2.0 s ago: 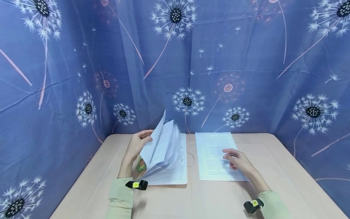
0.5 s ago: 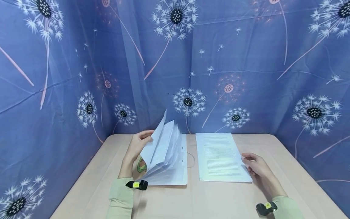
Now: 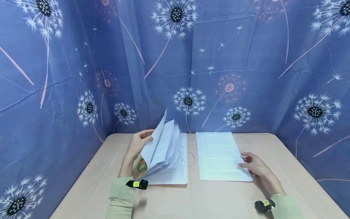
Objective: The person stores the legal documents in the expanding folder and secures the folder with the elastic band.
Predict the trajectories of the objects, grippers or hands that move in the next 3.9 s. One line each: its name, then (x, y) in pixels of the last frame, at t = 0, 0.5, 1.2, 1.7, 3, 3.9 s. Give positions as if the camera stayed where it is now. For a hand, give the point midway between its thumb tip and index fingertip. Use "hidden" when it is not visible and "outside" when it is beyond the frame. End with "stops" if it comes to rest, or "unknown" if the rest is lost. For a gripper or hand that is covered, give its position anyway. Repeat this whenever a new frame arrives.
white printed documents: (220, 155) (221, 156) (221, 156) (221, 156) (221, 148) (214, 146)
right hand: (242, 160) (242, 161) (244, 157) (244, 156) (245, 149) (238, 146)

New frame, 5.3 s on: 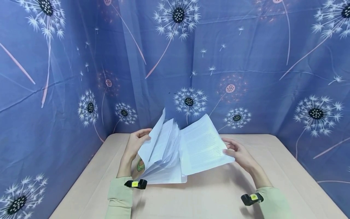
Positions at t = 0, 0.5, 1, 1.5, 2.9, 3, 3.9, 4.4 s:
white printed documents: (203, 147) (203, 146) (203, 144) (204, 143) (190, 146) (190, 146) (184, 150) (183, 152)
right hand: (224, 145) (224, 144) (225, 143) (226, 143) (211, 145) (210, 145) (198, 148) (193, 150)

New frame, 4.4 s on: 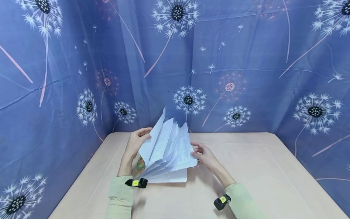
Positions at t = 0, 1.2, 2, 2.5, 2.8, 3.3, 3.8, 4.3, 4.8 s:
left hand: (152, 131) (152, 131) (155, 132) (155, 132) (156, 132) (155, 132) (158, 133) (166, 138) (173, 145)
right hand: (193, 149) (181, 155) (179, 155) (180, 156) (180, 156) (181, 156) (184, 155) (196, 152) (198, 153)

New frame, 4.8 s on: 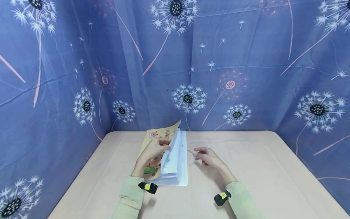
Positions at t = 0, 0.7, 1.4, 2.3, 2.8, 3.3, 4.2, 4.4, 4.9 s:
left hand: (173, 144) (182, 155) (182, 166) (176, 165) stops
right hand: (197, 152) (197, 151) (197, 153) (197, 154) (196, 157) (186, 154) (179, 154) (178, 154) (174, 152)

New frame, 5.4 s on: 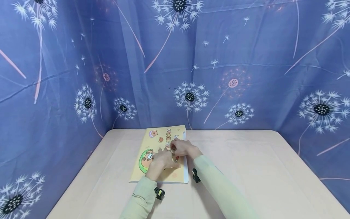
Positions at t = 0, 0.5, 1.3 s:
right hand: (175, 152) (175, 151) (192, 146)

